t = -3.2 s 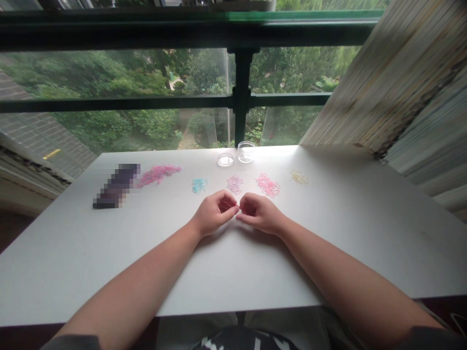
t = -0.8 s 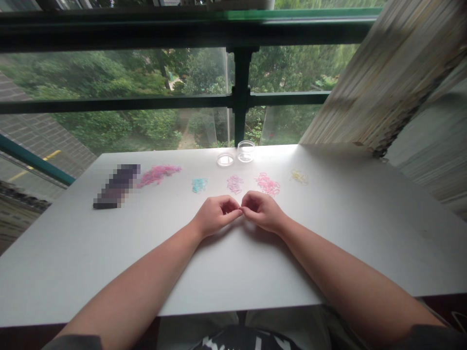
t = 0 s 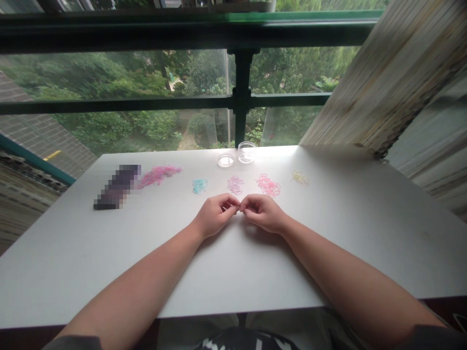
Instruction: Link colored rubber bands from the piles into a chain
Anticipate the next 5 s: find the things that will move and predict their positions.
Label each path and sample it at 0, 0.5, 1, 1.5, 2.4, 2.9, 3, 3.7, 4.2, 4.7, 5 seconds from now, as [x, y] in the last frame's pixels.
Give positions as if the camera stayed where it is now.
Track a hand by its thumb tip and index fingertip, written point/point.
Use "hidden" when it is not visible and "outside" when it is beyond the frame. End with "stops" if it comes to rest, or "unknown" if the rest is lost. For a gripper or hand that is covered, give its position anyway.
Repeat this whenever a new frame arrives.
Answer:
left hand: [237, 208]/[241, 208] [238, 212]/[242, 213] [239, 216]/[238, 219] [239, 216]/[240, 217] [240, 212]/[240, 213] [242, 213]/[240, 211] [242, 212]/[240, 211] [242, 213]/[237, 215] stops
right hand: [247, 214]/[242, 214] [251, 217]/[247, 216] [257, 222]/[255, 219] [245, 213]/[247, 214] [242, 212]/[245, 210] [242, 207]/[245, 209] [243, 208]/[245, 209] [240, 214]/[243, 212] [240, 215]/[243, 213] [244, 213]/[247, 212] [246, 214]/[249, 213]

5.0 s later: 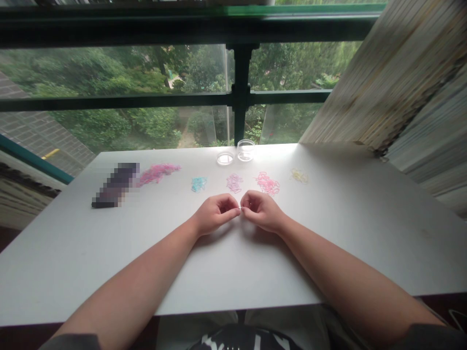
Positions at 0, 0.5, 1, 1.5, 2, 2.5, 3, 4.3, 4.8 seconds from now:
left hand: [241, 213]/[238, 213] [240, 211]/[236, 211] [238, 207]/[236, 207] [237, 205]/[236, 205] [233, 204]/[236, 199] [235, 205]/[236, 203] stops
right hand: [244, 212]/[247, 211] [242, 212]/[244, 211] [243, 213]/[244, 212] [243, 212]/[245, 212] [254, 200]/[254, 201] [307, 175]/[304, 177] [309, 174]/[305, 174] [306, 170]/[303, 168] [306, 173]/[299, 171]

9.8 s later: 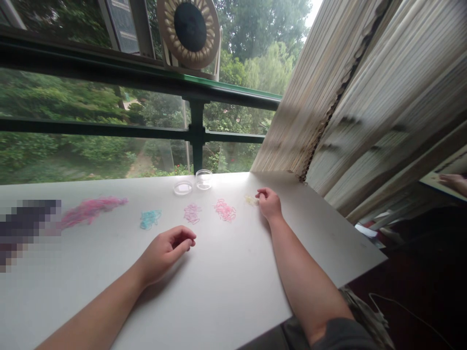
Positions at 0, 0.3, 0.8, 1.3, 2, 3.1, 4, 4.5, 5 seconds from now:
left hand: [193, 241]/[195, 242] [193, 241]/[194, 242] [192, 241]/[194, 242] [192, 241]/[194, 242] [192, 241]/[193, 241] [262, 204]/[262, 200] [249, 200]/[251, 196] [255, 198]/[254, 196] [253, 197]/[256, 194]
right hand: [262, 195]/[257, 192] [258, 194]/[259, 192] [255, 195]/[257, 193] [263, 189]/[263, 189] [270, 187]/[268, 189] [275, 185]/[269, 189] [267, 188]/[265, 191] [267, 189]/[265, 193] [264, 193]/[260, 193]

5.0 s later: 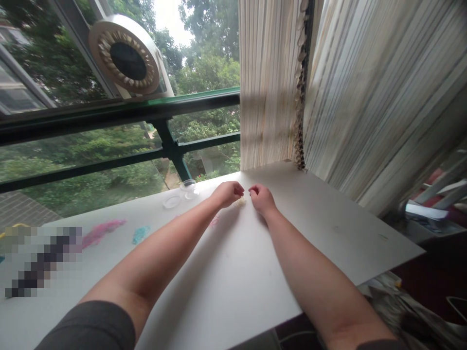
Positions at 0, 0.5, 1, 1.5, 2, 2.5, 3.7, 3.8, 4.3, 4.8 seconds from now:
left hand: [240, 198]/[244, 194] [238, 199]/[242, 194] [243, 196]/[245, 193] [241, 198]/[243, 191] [235, 197]/[238, 191] [238, 205]/[244, 202] [209, 204]/[213, 203] [188, 215]/[191, 213] [80, 268]/[81, 260] [106, 249]/[102, 247]
right hand: [251, 192]/[248, 193] [247, 197]/[244, 198] [247, 196]/[244, 194] [245, 198]/[242, 198] [244, 200]/[241, 201] [245, 199]/[242, 200] [255, 186]/[252, 189] [253, 187]/[252, 189] [197, 248]/[197, 250] [153, 272]/[156, 277]

